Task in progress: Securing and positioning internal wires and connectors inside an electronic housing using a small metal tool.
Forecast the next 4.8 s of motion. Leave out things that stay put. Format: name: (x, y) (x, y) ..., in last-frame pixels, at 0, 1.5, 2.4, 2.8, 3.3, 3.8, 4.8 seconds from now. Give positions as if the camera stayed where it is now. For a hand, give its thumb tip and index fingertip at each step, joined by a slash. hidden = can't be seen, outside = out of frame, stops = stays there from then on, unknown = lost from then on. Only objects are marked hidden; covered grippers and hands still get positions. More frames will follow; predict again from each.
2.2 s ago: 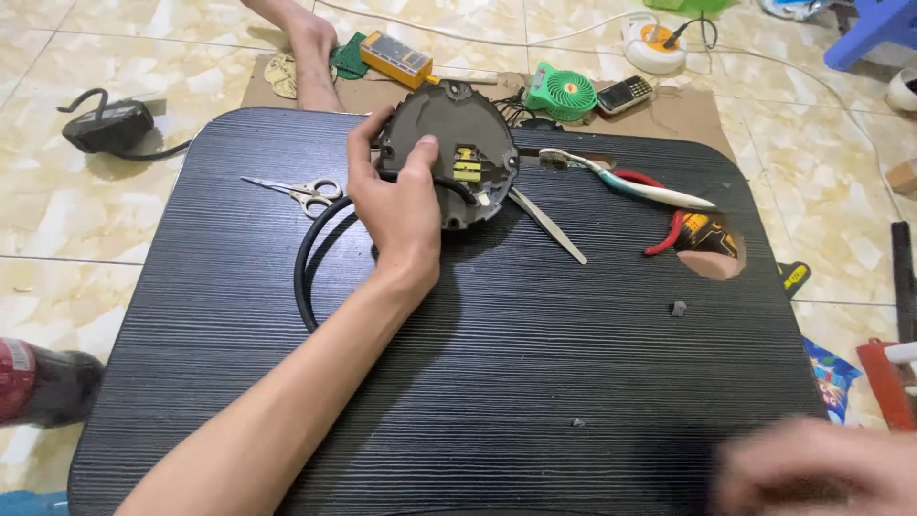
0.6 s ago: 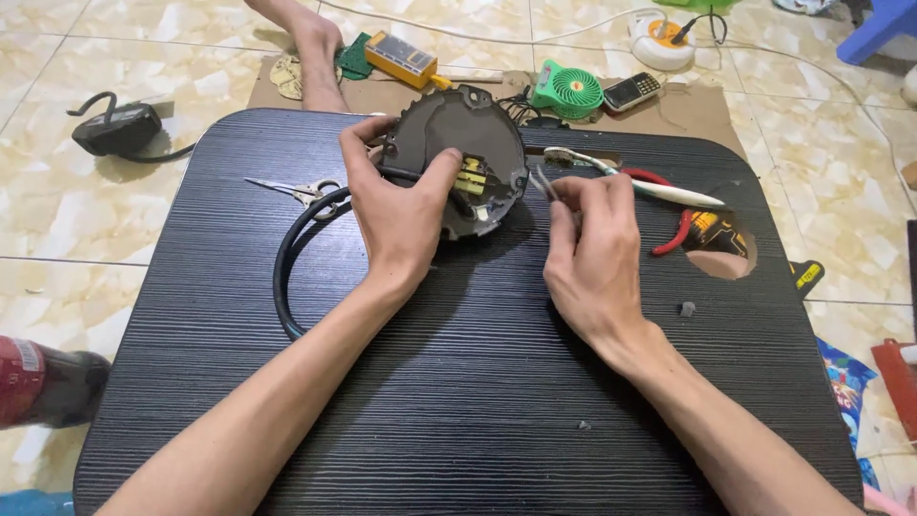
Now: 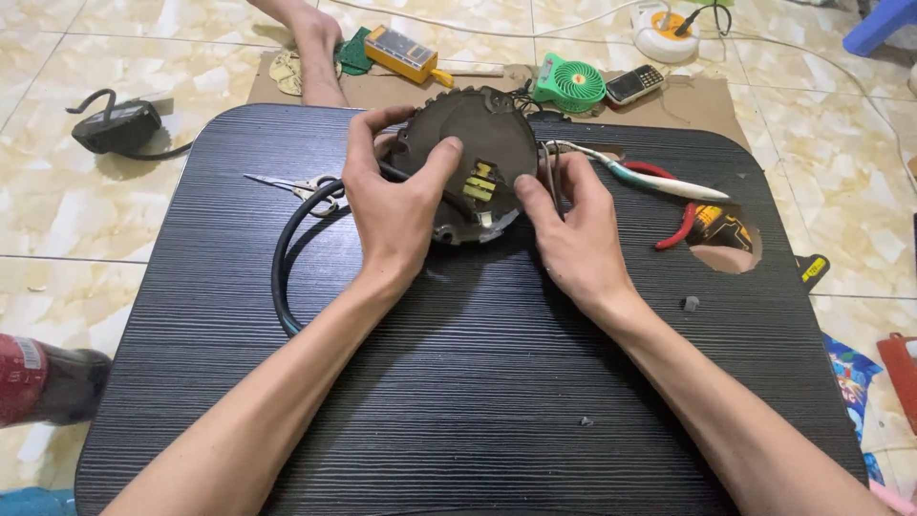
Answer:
round black electronic housing with cable: (467, 163) (467, 160) (448, 150) (451, 152) (444, 146) (445, 149) (446, 140)
metal tweezers: (553, 179) (547, 163) (521, 219) (520, 210) (521, 214) (526, 219) (519, 205)
left hand: (453, 147)/(410, 111) (490, 183)/(409, 111) (452, 158)/(383, 108) (453, 157)/(384, 112) (445, 147)/(375, 111) (445, 148)/(374, 113) (451, 153)/(380, 111)
right hand: (522, 182)/(530, 178) (536, 159)/(526, 165) (510, 218)/(514, 232) (505, 219)/(514, 223) (494, 212)/(506, 224) (505, 211)/(519, 222) (496, 210)/(508, 221)

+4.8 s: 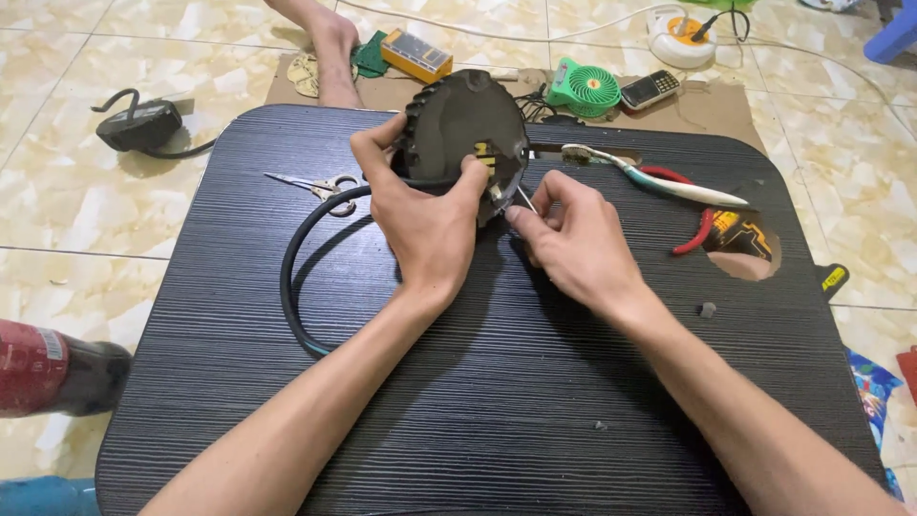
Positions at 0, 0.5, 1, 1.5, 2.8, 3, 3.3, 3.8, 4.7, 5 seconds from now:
metal tweezers: (534, 212) (527, 217) (530, 209) (532, 206) (557, 212) (552, 218) (552, 219) (550, 217) (524, 204) (517, 237)
left hand: (470, 160)/(400, 117) (456, 153)/(380, 126) (460, 154)/(387, 119) (461, 150)/(383, 126) (461, 157)/(398, 117) (466, 159)/(404, 115) (473, 160)/(407, 114) (476, 158)/(411, 111) (472, 158)/(394, 124) (470, 153)/(393, 123)
right hand: (512, 217)/(523, 227) (510, 210)/(518, 223) (512, 213)/(520, 222) (515, 204)/(516, 179) (548, 198)/(541, 197) (534, 204)/(536, 211) (536, 201)/(538, 212) (530, 193)/(537, 212) (512, 185)/(521, 202) (507, 190)/(514, 202)

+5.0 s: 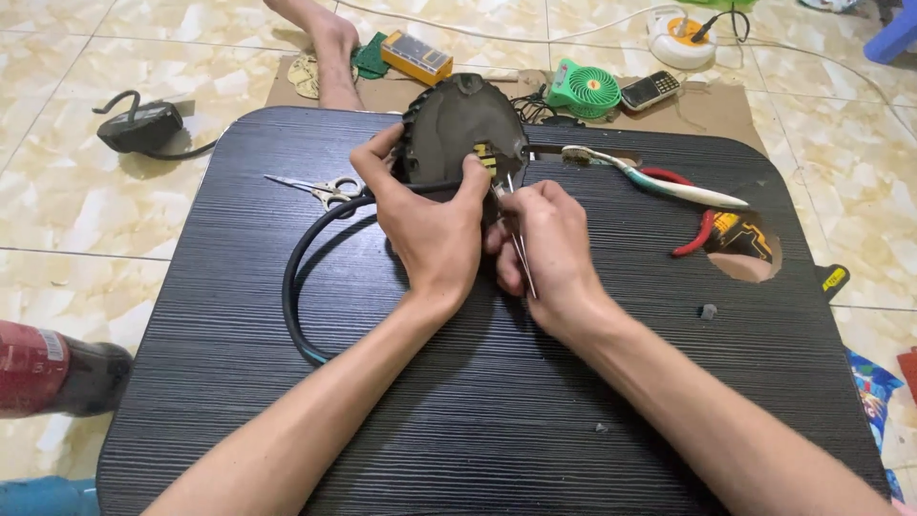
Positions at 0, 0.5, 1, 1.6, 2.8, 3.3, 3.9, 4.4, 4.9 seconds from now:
metal tweezers: (517, 238) (539, 217) (523, 220) (517, 196) (535, 214) (518, 212) (543, 213) (527, 187) (533, 181)
left hand: (470, 154)/(393, 124) (465, 156)/(395, 120) (477, 164)/(405, 122) (468, 161)/(396, 124) (458, 156)/(388, 123) (456, 160)/(383, 133) (456, 161)/(390, 125) (459, 162)/(387, 130) (461, 167)/(383, 140)
right hand: (507, 190)/(514, 203) (525, 197)/(533, 205) (504, 187)/(523, 197) (503, 201)/(513, 206) (513, 189)/(532, 191) (502, 180)/(518, 189) (523, 199)/(522, 198) (508, 193)/(521, 191) (521, 179)/(532, 181)

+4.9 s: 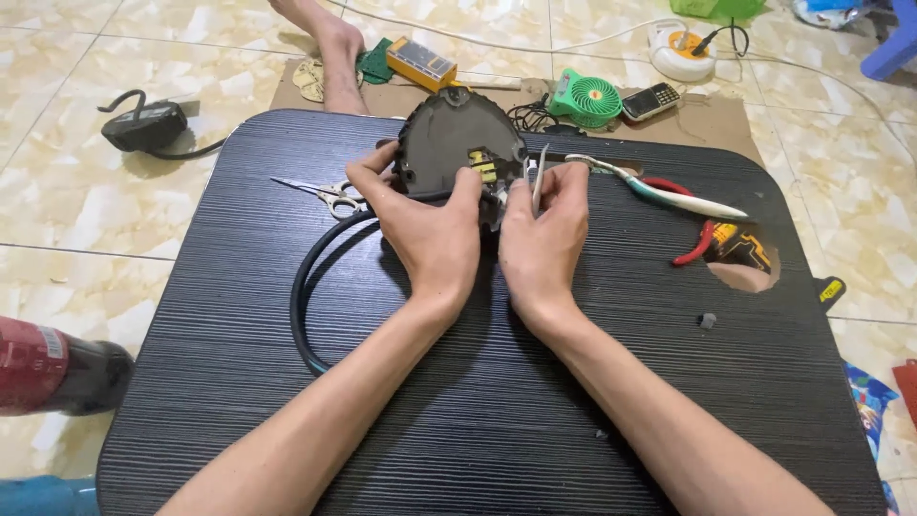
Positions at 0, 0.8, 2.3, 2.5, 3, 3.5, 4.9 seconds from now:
metal tweezers: (537, 188) (555, 228) (540, 214) (540, 208) (555, 192) (576, 179) (580, 208)
left hand: (467, 173)/(391, 145) (467, 173)/(415, 127) (467, 171)/(412, 126) (464, 169)/(407, 128) (459, 167)/(398, 129) stops
right hand: (525, 185)/(536, 188) (536, 215)/(540, 228) (519, 213)/(533, 218) (518, 209)/(535, 212) (537, 195)/(536, 177) (560, 166)/(551, 152) (564, 163)/(561, 165)

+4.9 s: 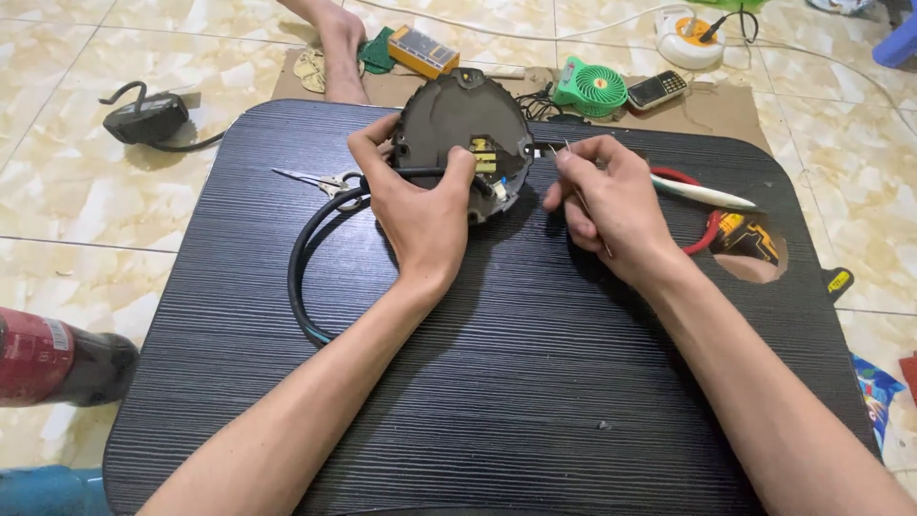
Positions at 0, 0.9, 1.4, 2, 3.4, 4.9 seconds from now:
round black electronic housing with cable: (463, 145) (483, 152) (473, 147) (470, 150) (477, 150) (467, 144)
metal tweezers: (582, 196) (570, 219) (530, 196) (538, 189) (528, 200) (529, 204)
left hand: (462, 148)/(397, 113) (479, 157)/(428, 106) (470, 155)/(413, 112) (467, 153)/(406, 113) (487, 161)/(415, 120) (481, 159)/(409, 131)
right hand: (565, 150)/(562, 153) (539, 203)/(540, 213) (514, 190)/(524, 204) (529, 180)/(528, 189) (543, 205)/(556, 205) (524, 214)/(533, 225)

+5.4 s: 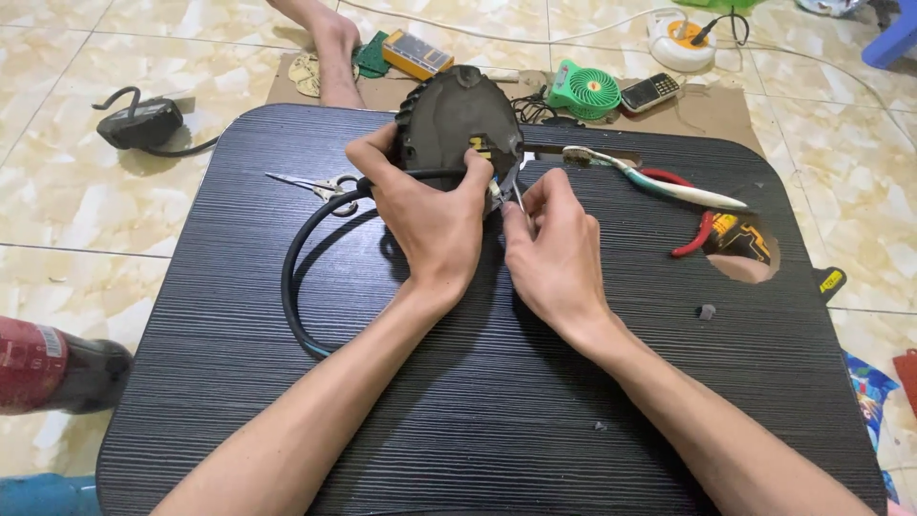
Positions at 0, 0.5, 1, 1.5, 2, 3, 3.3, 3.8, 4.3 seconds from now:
metal tweezers: (521, 208) (531, 202) (530, 193) (538, 204) (538, 230) (522, 203) (514, 207) (528, 215) (513, 200)
left hand: (474, 151)/(397, 133) (478, 154)/(406, 128) (476, 155)/(406, 135) (469, 154)/(401, 127) (468, 156)/(400, 122) (465, 150)/(388, 132) (452, 144)/(377, 131) (456, 142)/(381, 123) (458, 148)/(382, 131)
right hand: (512, 210)/(525, 213) (521, 205)/(530, 215) (525, 199)/(542, 190) (528, 200)/(538, 202) (520, 217)/(522, 227) (506, 202)/(525, 207) (503, 207)/(512, 212) (506, 204)/(519, 208) (498, 203)/(507, 210)

